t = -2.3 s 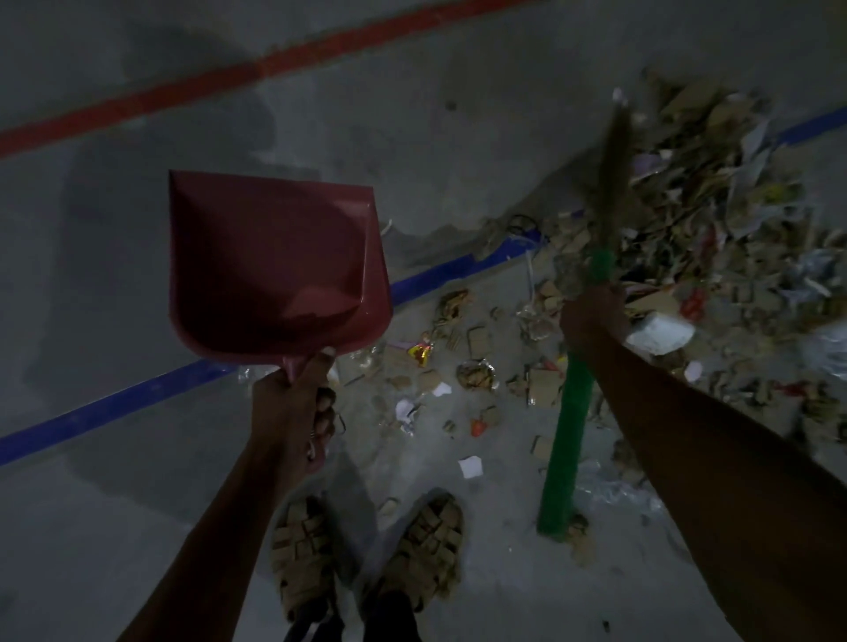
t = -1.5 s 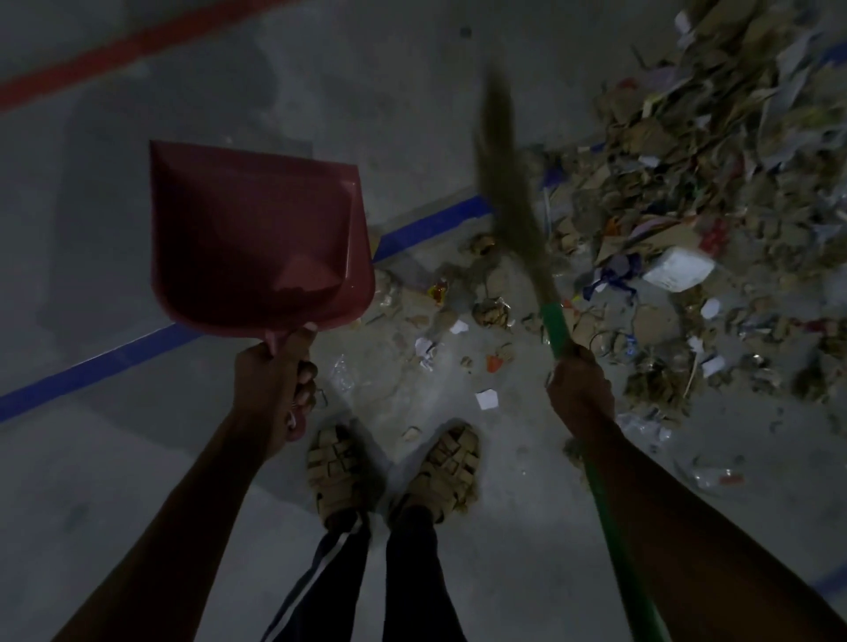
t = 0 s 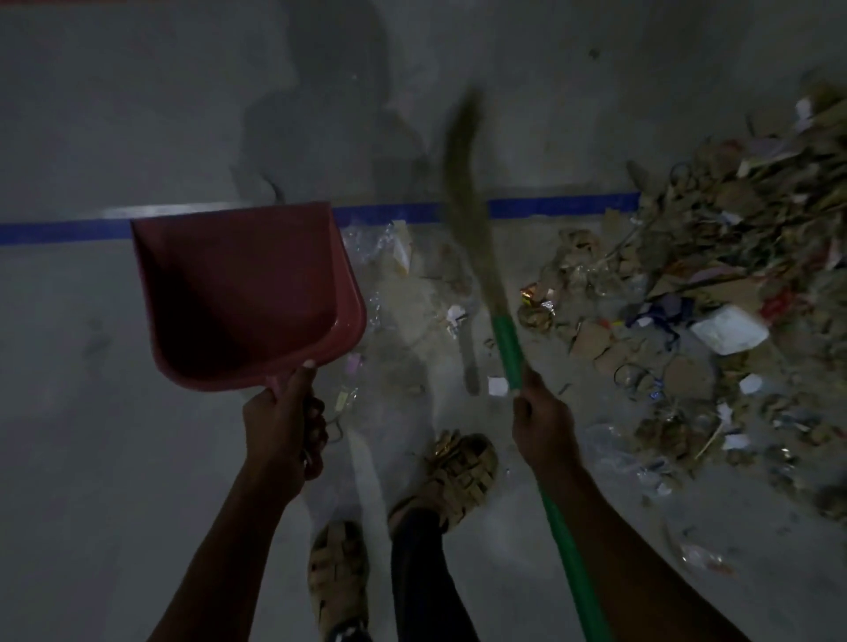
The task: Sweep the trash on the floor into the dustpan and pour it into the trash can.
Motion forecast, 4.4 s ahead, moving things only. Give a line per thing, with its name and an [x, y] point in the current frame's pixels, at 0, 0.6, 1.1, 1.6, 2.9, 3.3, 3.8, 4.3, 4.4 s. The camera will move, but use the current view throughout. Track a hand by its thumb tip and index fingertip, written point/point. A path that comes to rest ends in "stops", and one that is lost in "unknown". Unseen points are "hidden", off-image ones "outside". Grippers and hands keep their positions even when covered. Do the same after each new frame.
red plastic dustpan: [247, 299] [85, 384] [42, 470] [87, 517] [284, 535] [341, 559] [390, 561] [387, 543] [377, 543]
grass broom with green handle: [507, 338] [483, 395] [399, 404] [394, 482] [581, 513] [528, 589] [587, 607] [526, 596] [538, 604]
pile of cardboard, paper and plastic scraps: [741, 265] [646, 332] [608, 365] [623, 392] [760, 455] [792, 548] [780, 563] [745, 320] [745, 320]
left hand: [312, 359]/[306, 406] [170, 449]/[157, 499] [138, 522]/[127, 573] [172, 563]/[163, 615] [342, 591]/outside [387, 613]/outside [422, 623]/outside [418, 609]/outside [410, 606]/outside
right hand: [518, 392]/[524, 368] [489, 432]/[491, 439] [405, 451]/[412, 426] [416, 523]/[420, 492] [578, 570]/[594, 536] outside/[546, 614] outside/[597, 627] outside/[542, 616] outside/[552, 628]

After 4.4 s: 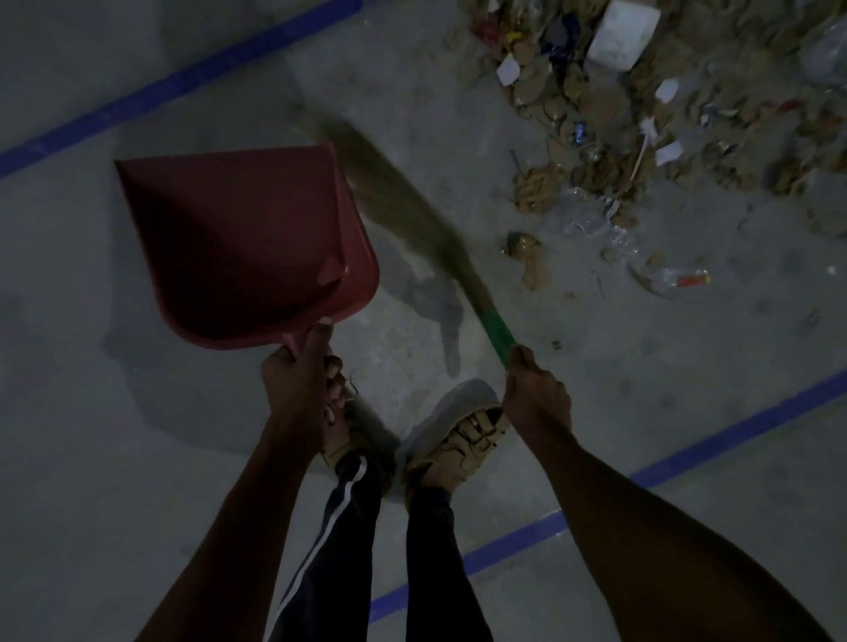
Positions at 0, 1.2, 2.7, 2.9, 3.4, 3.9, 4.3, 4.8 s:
red plastic dustpan: [250, 248] [135, 93] outside outside outside outside outside outside
grass broom with green handle: [499, 334] [358, 179] [417, 41] outside [352, 107] [259, 217] [278, 255] [285, 236]
pile of cardboard, paper and plastic scraps: [655, 73] [655, 73] [655, 73] outside [563, 42] stops
left hand: [328, 320]/[323, 356] [221, 179]/[205, 213] outside outside outside [16, 128]/[0, 160] outside [66, 195]/[74, 227]
right hand: [512, 374]/[520, 350] [383, 206]/[390, 186] [409, 84]/[431, 58] [415, 34]/[441, 2] [375, 160]/[376, 131] [291, 242]/[292, 224] [309, 275]/[302, 250] [327, 265]/[314, 244]

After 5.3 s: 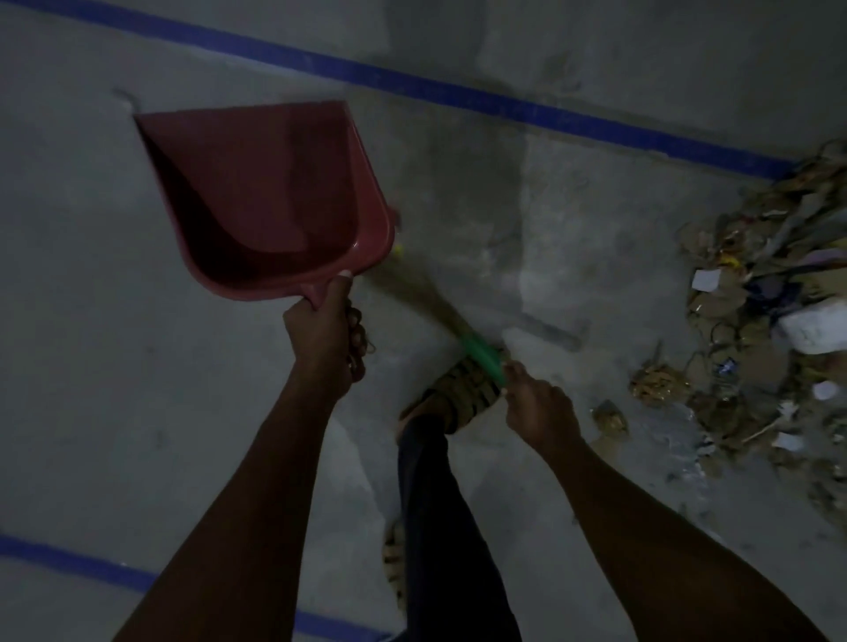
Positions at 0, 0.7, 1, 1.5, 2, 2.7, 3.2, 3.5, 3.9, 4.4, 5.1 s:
red plastic dustpan: [271, 201] [510, 146] [646, 14] [762, 64] outside outside outside outside outside outside outside
grass broom with green handle: [483, 355] [612, 302] [708, 297] [734, 340] outside [720, 340] [743, 319] [598, 362] [677, 266] [733, 368] [634, 411]
pile of cardboard, paper and plastic scraps: [774, 298] [774, 298] [774, 298] outside outside outside outside outside outside outside outside
left hand: [348, 273]/[346, 311] [537, 232]/[530, 262] [641, 123]/[627, 143] [718, 158]/[697, 171] [791, 44]/[762, 35] outside outside [842, 138]/[837, 113] [821, 108]/[820, 79] outside [804, 344]/[809, 316]
right hand: [511, 393]/[507, 365] [633, 343]/[635, 317] [712, 340]/[724, 322] [704, 386]/[733, 364] [790, 366]/outside [681, 318]/[677, 331] [703, 283]/[708, 309] [576, 322]/[568, 337] [653, 236]/[644, 249] [687, 325]/[688, 355] [610, 380]/[602, 401]

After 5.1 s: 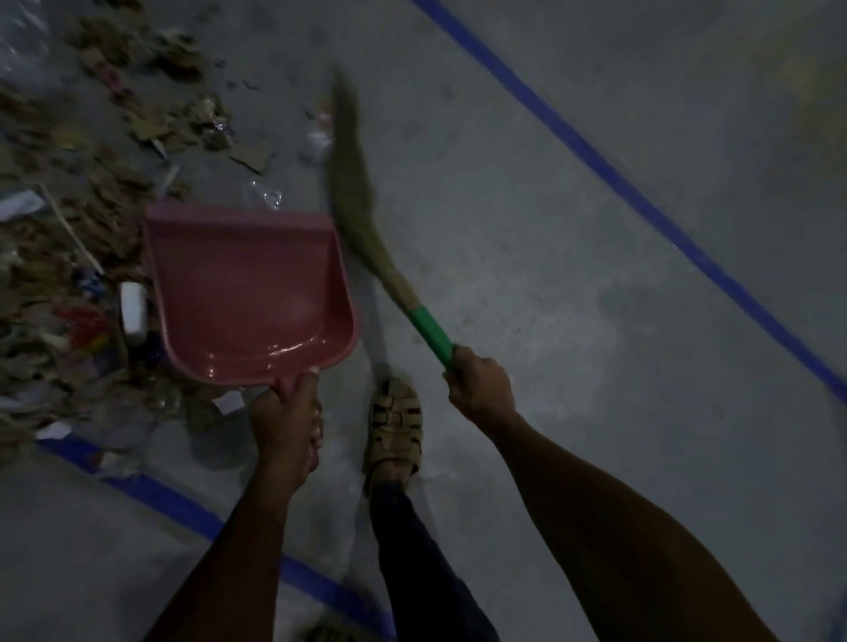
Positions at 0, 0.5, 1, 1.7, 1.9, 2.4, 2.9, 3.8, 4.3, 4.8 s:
red plastic dustpan: [251, 295] [93, 283] outside [112, 145] [172, 73] [136, 65] [45, 139] outside outside outside
grass broom with green handle: [431, 332] [413, 287] [183, 294] [389, 112] [409, 65] [331, 93] [287, 118] outside [240, 30] outside
pile of cardboard, paper and plastic scraps: [93, 252] [2, 250] outside [15, 231] [15, 231] [18, 208] outside outside outside outside
left hand: [308, 366]/[307, 399] [185, 357]/[199, 385] outside [197, 220]/[193, 241] [252, 152]/[249, 174] [228, 143]/[229, 154] [164, 203]/[164, 222] outside [141, 61]/[154, 71] [120, 81]/[142, 92]
right hand: [448, 372]/[456, 352] [413, 324]/[427, 306] [207, 338]/[215, 303] [389, 155]/[402, 136] [406, 103]/[420, 94] [350, 123]/[354, 111] [326, 163]/[318, 134] [311, 8]/outside [289, 46]/[263, 31] outside

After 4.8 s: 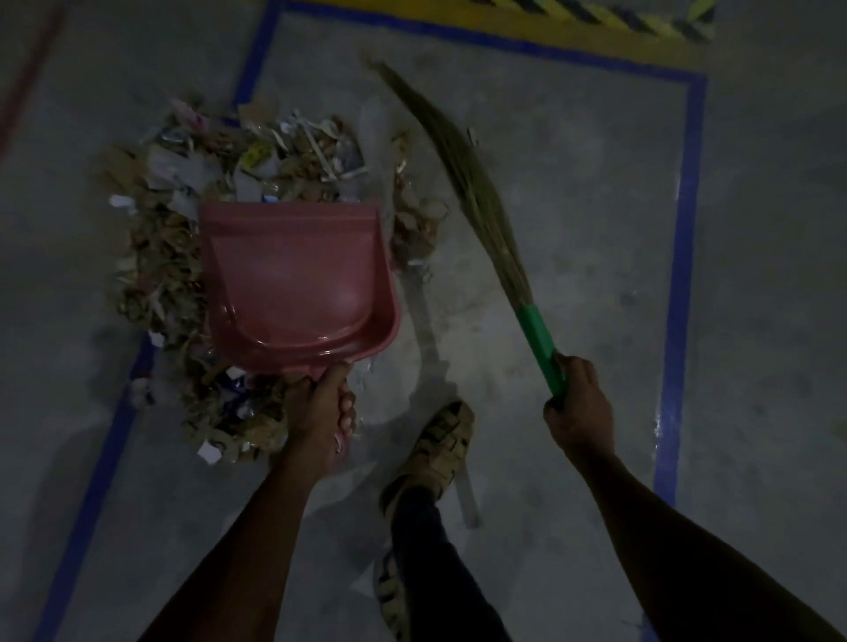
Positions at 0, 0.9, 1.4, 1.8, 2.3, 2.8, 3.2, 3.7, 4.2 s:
red plastic dustpan: [299, 287] [365, 172] [293, 153] [213, 91] [239, 95] [251, 79] [212, 116] [177, 183] [192, 240]
grass broom with green handle: [540, 343] [518, 220] [460, 198] [436, 114] [411, 81] [407, 120] [384, 189] [410, 225] [410, 281]
pile of cardboard, paper and plastic scraps: [245, 271] [284, 193] [245, 175] [202, 153] [222, 151] [230, 143] [214, 179] [178, 178] [193, 193]
left hand: [348, 359]/[339, 387] [396, 235]/[394, 247] [337, 221]/[334, 232] [271, 163]/[262, 181] [291, 148]/[288, 156] [300, 135]/[298, 142] [266, 175]/[257, 186] [235, 250]/[224, 268] [249, 304]/[238, 328]
right hand: [549, 408]/[555, 362] [522, 252]/[530, 221] [475, 241]/[473, 200] [449, 160]/[447, 116] [418, 111]/[417, 79] [430, 145]/[417, 117] [405, 216]/[395, 185] [424, 270]/[425, 226] [427, 319]/[426, 279]

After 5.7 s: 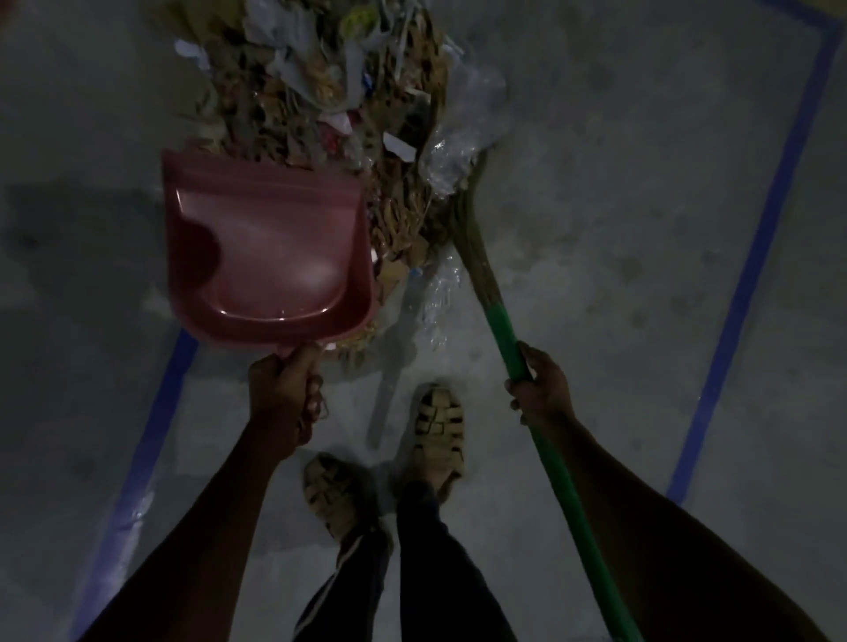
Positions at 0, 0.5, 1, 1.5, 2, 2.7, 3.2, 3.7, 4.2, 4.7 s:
red plastic dustpan: [270, 253] [312, 168] [319, 184] [311, 235] [129, 203] [0, 145] outside outside outside outside
grass broom with green handle: [506, 340] [549, 342] [472, 379] [367, 450] [250, 475] [129, 394] [27, 388] [3, 388] outside [6, 210]
pile of cardboard, paper and plastic scraps: [324, 139] [350, 108] [328, 117] [297, 139] [193, 154] [179, 117] [169, 115] [44, 125] [49, 120] outside
left hand: [320, 343]/[311, 371] [363, 262]/[355, 288] [308, 276]/[295, 290] [286, 320]/[261, 332] [105, 297]/[66, 311] outside outside outside outside outside
right hand: [511, 382]/[523, 345] [542, 388]/[563, 353] [457, 436]/[481, 396] [329, 480]/[367, 462] [194, 502]/[251, 489] [68, 408]/[125, 407] outside/[5, 395] outside/[18, 397] outside outside/[1, 234]

